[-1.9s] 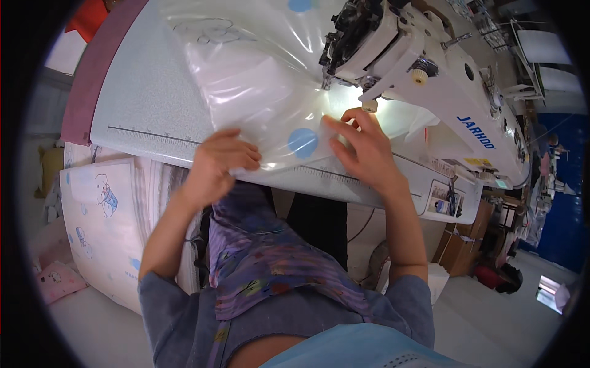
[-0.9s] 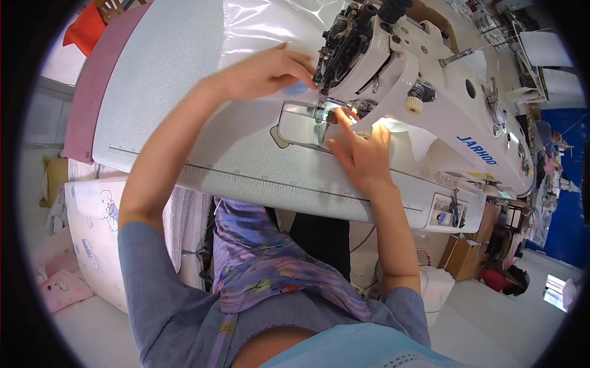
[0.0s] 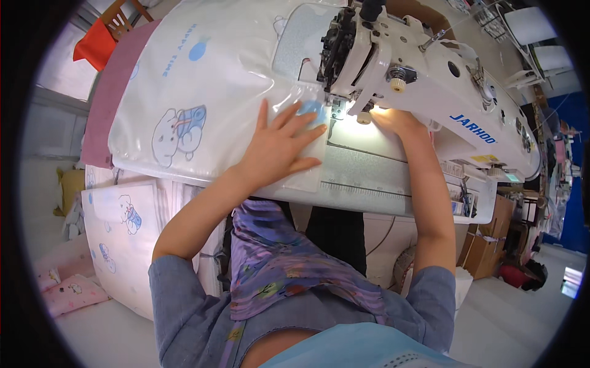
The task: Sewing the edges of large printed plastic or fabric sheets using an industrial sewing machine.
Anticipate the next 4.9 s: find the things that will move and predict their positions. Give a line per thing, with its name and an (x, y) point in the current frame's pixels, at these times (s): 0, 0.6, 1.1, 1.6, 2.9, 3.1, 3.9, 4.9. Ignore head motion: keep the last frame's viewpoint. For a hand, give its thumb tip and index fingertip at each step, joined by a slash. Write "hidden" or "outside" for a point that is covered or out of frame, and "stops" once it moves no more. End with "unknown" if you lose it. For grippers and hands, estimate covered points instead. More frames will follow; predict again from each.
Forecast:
white plastic sheet with puppy print: (212, 87) (225, 57) (230, 45) hidden hidden hidden hidden hidden
white plastic sheet with puppy print: (120, 239) (120, 239) (120, 239) (120, 239) (114, 233) (121, 188) (152, 160) (156, 154)
left hand: (315, 163)/(322, 129) (290, 125)/(319, 126) (301, 95)/(312, 94) (249, 90)/(248, 63) (115, 120)/(123, 116) (204, 48)/(218, 49) (274, 75)/(264, 71) (258, 69)/(252, 70)
right hand: (363, 106)/(365, 89) (390, 80)/(395, 59) (394, 87)/(399, 72) (358, 171)/(351, 153) (208, 150)/(212, 124) (232, 151)/(246, 111) (257, 217)/(273, 179) (243, 218)/(243, 210)

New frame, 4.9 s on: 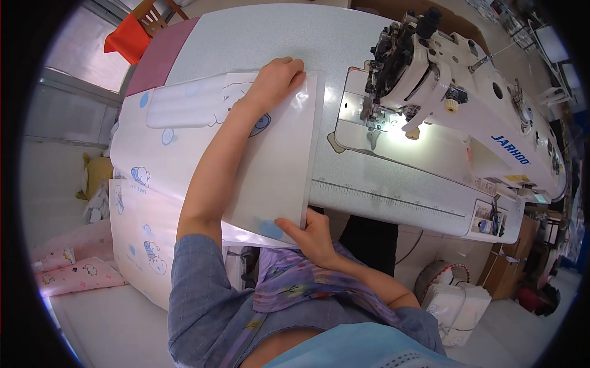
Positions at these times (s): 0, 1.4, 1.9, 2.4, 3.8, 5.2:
white plastic sheet with puppy print: (203, 155) (243, 180) (249, 164) (243, 176) (250, 152) (240, 112)
left hand: (302, 74)/(296, 74) (365, 137)/(366, 121) (353, 176)/(360, 155) (332, 135)/(337, 118) (158, 203)/(164, 197) (189, 173)/(183, 170)
right hand: (280, 222)/(280, 214) (316, 276)/(313, 250) (328, 243)/(333, 216) (333, 230)/(348, 199) (339, 230)/(350, 196) (350, 161)/(361, 131)

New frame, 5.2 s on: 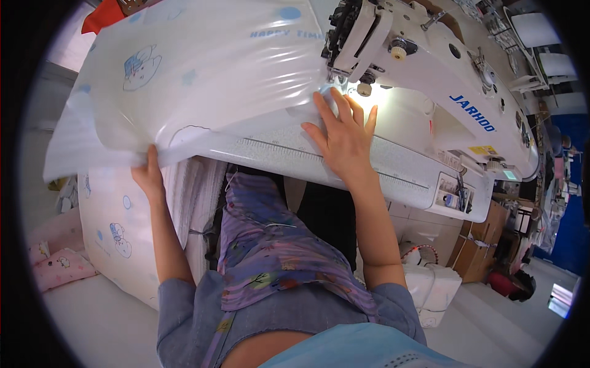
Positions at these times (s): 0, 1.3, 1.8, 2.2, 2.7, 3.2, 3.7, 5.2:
white plastic sheet with puppy print: (198, 74) (215, 136) (216, 123) (220, 142) (224, 148) (222, 135) (222, 135) (230, 53)
left hand: (152, 145)/(147, 143) (313, 143)/(317, 114) (323, 131)/(324, 103) (259, 195)/(261, 180) (157, 226)/(161, 211) (137, 204)/(144, 196) (134, 198)/(142, 190) (154, 100)/(146, 115)
right hand: (306, 126)/(318, 97) (276, 232)/(274, 214) (281, 217)/(278, 201) (279, 227)/(277, 215) (286, 234)/(285, 222) (287, 217)/(285, 206) (292, 228)/(309, 192) (307, 132)/(317, 99)

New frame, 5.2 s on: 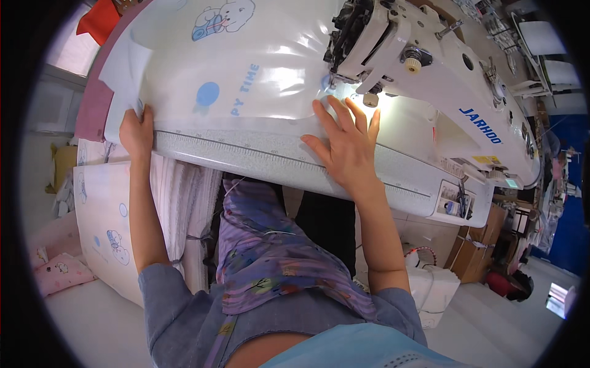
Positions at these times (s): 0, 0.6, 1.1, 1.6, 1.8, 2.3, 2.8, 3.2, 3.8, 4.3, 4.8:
white plastic sheet with puppy print: (226, 55) (198, 112) (190, 104) (208, 135) (210, 123) (204, 132) (210, 146) (212, 143) (211, 109) (220, 67) (224, 32)
left hand: (147, 105)/(139, 121) (200, 214)/(190, 206) (289, 116)/(295, 97) (322, 146)/(324, 111) (320, 146)/(323, 110) (302, 153)/(309, 127) (269, 235)/(286, 214) (268, 234)/(283, 220) (271, 222)/(287, 208) (278, 167)/(298, 154) (290, 101)/(314, 93)
right hand: (307, 140)/(318, 105) (303, 170)/(314, 146) (226, 194)/(227, 178) (284, 220)/(283, 203) (284, 223)/(281, 210) (291, 212)/(287, 202) (293, 230)/(286, 213) (291, 236)/(301, 212) (291, 219)/(300, 187) (316, 169)/(315, 151) (325, 131)/(327, 108)

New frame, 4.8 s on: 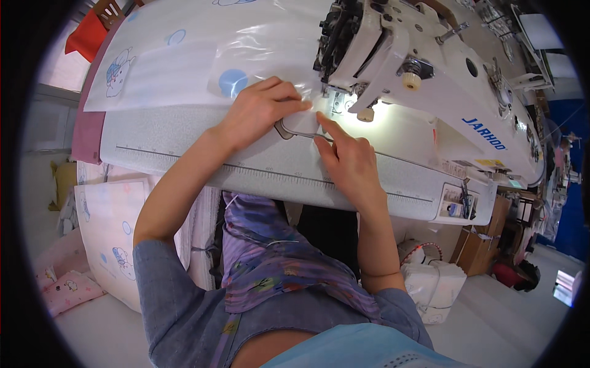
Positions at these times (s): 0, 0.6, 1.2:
white plastic sheet with puppy print: (207, 46) (204, 51) (191, 171)
left hand: (282, 113)/(307, 103) (157, 104)/(180, 70) (306, 121)/(309, 104)
right hand: (321, 142)/(321, 118) (299, 183)/(296, 162) (253, 225)/(247, 216)

